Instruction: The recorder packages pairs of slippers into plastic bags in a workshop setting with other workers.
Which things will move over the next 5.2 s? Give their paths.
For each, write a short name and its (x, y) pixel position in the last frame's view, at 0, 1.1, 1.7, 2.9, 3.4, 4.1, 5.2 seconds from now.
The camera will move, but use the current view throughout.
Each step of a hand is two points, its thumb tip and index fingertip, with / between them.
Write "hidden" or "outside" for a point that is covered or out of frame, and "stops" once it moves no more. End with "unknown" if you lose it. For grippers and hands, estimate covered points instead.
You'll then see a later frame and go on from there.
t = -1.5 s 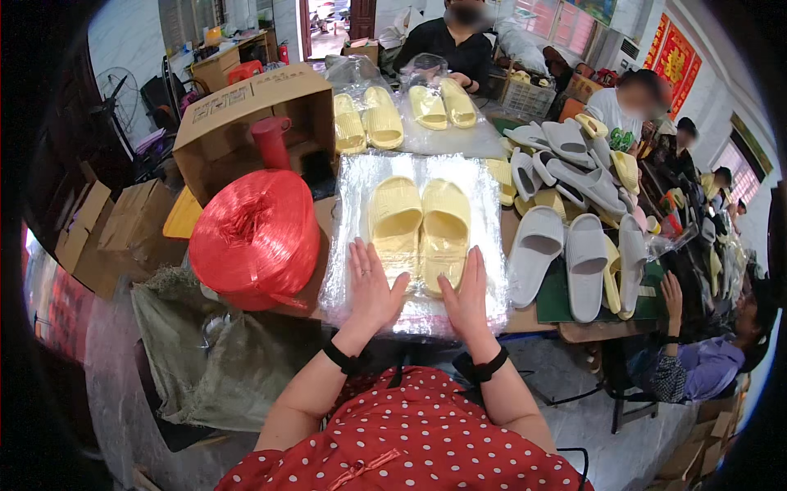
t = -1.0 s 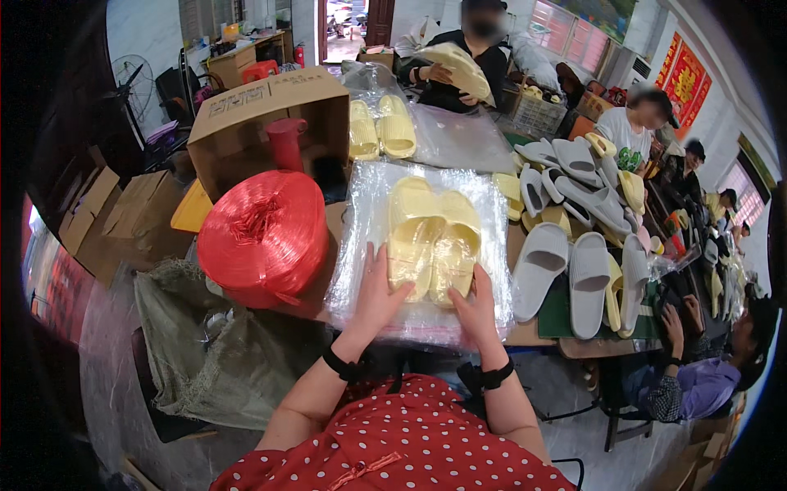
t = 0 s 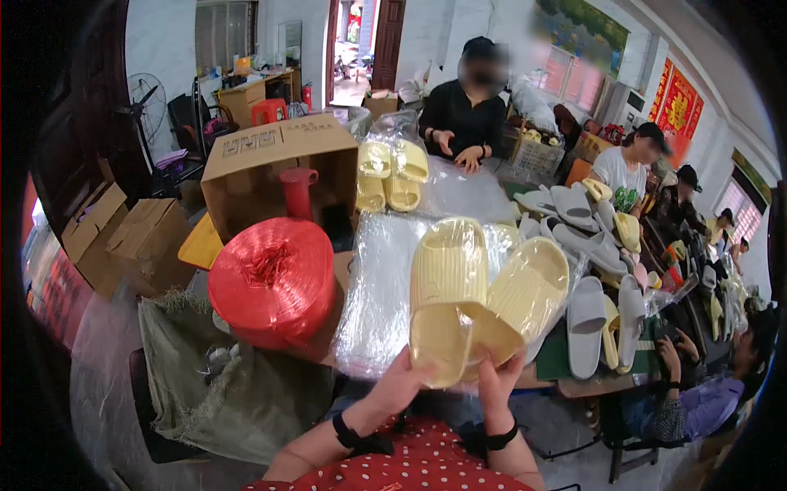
bagged pair of yellow slippers: (482, 301) (221, 344) (222, 331) (189, 327) stops
green woven sack: (231, 374) (231, 374) (231, 374) (215, 378) (220, 379) (221, 376) (205, 364)
left hand: (436, 368)/(437, 343) (234, 365)/(230, 365) (235, 342)/(237, 349) unknown
right hand: (479, 351)/(508, 332) (457, 346)/(465, 335) (458, 348)/(465, 337) (292, 371)/(291, 359) (315, 374)/(311, 363) (350, 394)/(347, 379) (366, 410)/(365, 397)

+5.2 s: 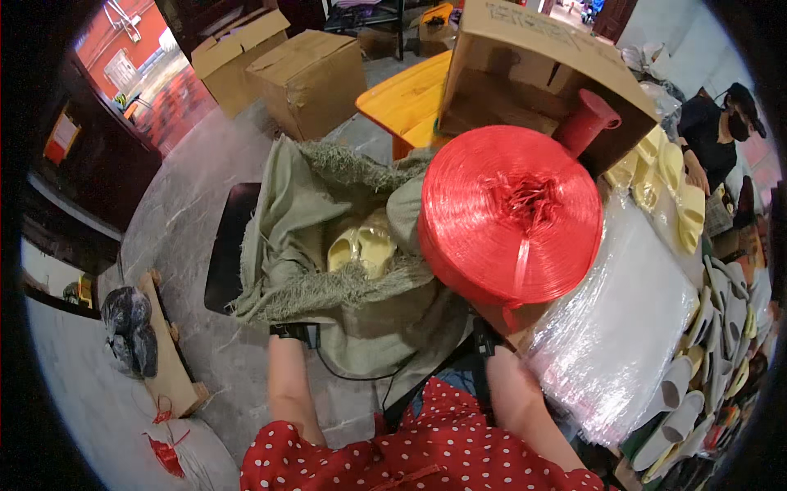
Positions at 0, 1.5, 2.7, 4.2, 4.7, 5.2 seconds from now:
green woven sack: (344, 258) (358, 291) (423, 369) stops
pair of grey slippers: (684, 427) (684, 427) (676, 435) (630, 341) (655, 422) (632, 446)
right hand: (490, 384)/(496, 366) (584, 433)/(588, 401) (677, 439)/(683, 444) (627, 335)/(633, 335) (650, 425)/(661, 415) (626, 448)/(640, 435)

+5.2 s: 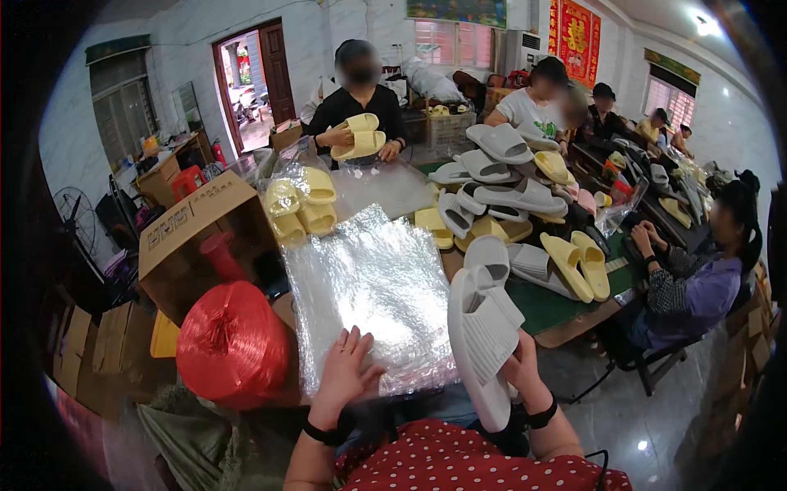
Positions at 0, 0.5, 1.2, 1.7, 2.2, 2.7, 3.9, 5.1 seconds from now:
pair of grey slippers: (486, 341) (524, 328) (514, 338) (426, 373) (437, 362) (392, 298) (371, 297) (373, 302)
left hand: (381, 370)/(367, 336) (379, 355)/(365, 333) (354, 335)/(357, 334) (374, 330)/(376, 322) (396, 354)/(401, 326) (419, 386)/(439, 360) (349, 365)/(342, 368) (325, 377)/(326, 369)
right hand: (493, 345)/(489, 326) (519, 333)/(518, 317) (503, 351)/(507, 332) (443, 383)/(433, 362) (439, 373)/(445, 361) (404, 318)/(405, 308) (444, 323)/(451, 310) (460, 339)/(455, 333)

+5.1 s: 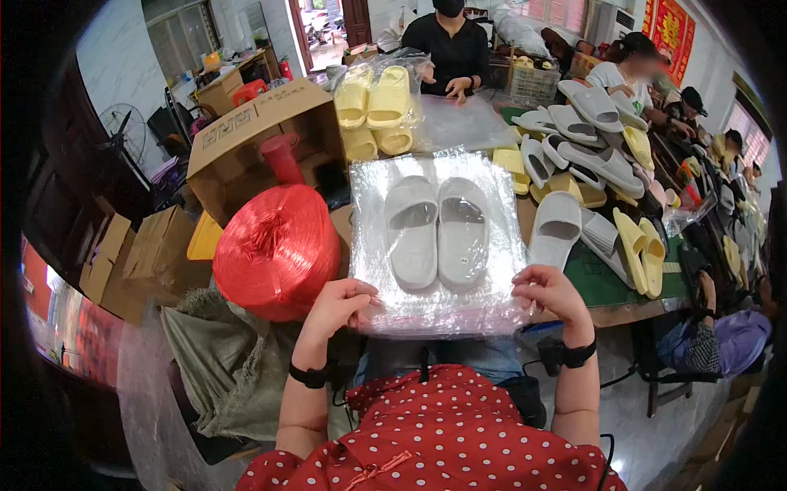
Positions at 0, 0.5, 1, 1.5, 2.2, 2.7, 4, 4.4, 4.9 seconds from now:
pair of grey slippers: (438, 232) (449, 227) (441, 233) (441, 213) (190, 336) hidden hidden hidden hidden
clear plastic bag: (437, 248) (446, 231) (438, 240) (441, 222) (191, 338) hidden hidden hidden hidden
pair of black slippers: hidden (634, 245) (634, 245) (634, 245) (634, 245) (634, 245) (641, 237) (543, 216) (447, 251)
left hand: (371, 301)/(373, 292) (367, 274)/(376, 270) (408, 275)/(397, 275) (439, 295)/(430, 273) (211, 361)/(197, 358) (257, 354)/(258, 359) (436, 305)/(432, 269) (438, 303)/(432, 269) (430, 306)/(427, 282)
right hand: (518, 292)/(515, 284) (545, 254)/(544, 252) (476, 278)/(500, 265) (467, 289)/(497, 263) (478, 287)/(479, 271) (477, 290)/(479, 279) (644, 239)/(650, 238) (561, 213)/(565, 204) (439, 258)/(457, 239)

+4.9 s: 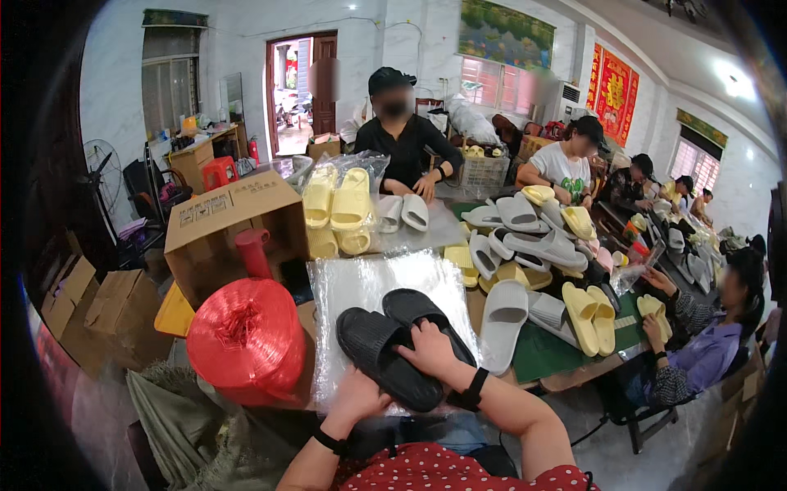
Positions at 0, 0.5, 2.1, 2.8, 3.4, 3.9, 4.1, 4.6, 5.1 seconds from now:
pair of black slippers: (406, 344) (403, 339) (530, 369) (528, 371) (450, 392) (433, 369) (413, 338) (395, 319) (393, 324)
clear plastic bag: (391, 322) (391, 322) (397, 340) (396, 337) (394, 331) (394, 334) stops
left hand: (393, 393)/(388, 371) (394, 393)/(385, 373) (384, 374)/(392, 363) (376, 352)/(385, 350) (393, 351)/(403, 340) (432, 392)/(449, 367) (432, 397)/(452, 375) (359, 392)/(375, 372) (355, 366)/(340, 377)
right hand: (398, 350)/(414, 332) (396, 336)/(408, 322) (530, 383)/(542, 367) (523, 388)/(534, 366) (471, 397)/(475, 380) (448, 379)/(456, 370) (421, 350)/(428, 344) (389, 332)/(404, 309) (493, 336)/(489, 344)

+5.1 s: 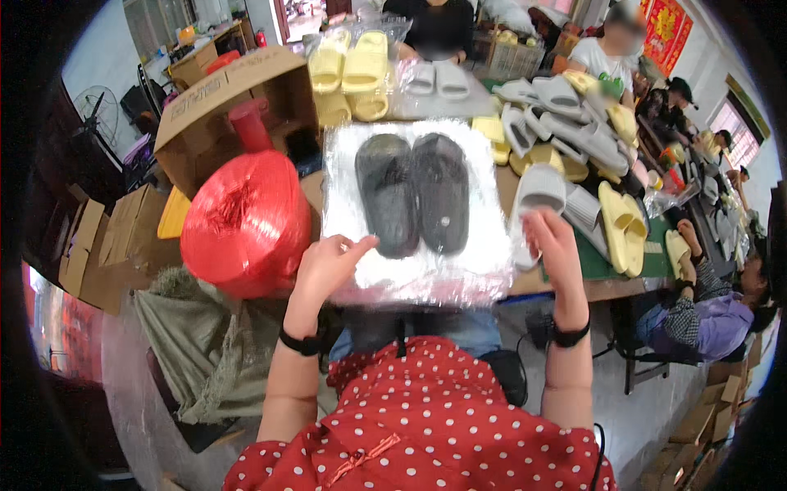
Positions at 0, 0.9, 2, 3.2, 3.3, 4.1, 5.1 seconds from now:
pair of black slippers: (412, 194) (414, 200) (424, 190) (416, 193) (413, 193) (417, 183) (430, 160)
clear plastic bag: (416, 211) (418, 216) (422, 208) (419, 216) (416, 216) (420, 206) (432, 168)
left hand: (366, 241)/(349, 256) (346, 251)/(349, 250) (356, 258)/(358, 252) (399, 247)/(364, 207) (395, 244)/(354, 206) (394, 232)/(368, 202) (403, 253)/(411, 226)
right hand: (526, 218)/(520, 227) (490, 235)/(485, 228) (476, 237)/(490, 232) (430, 248)/(441, 215) (430, 249)/(441, 216) (428, 250)/(440, 216) (444, 234)/(463, 210)

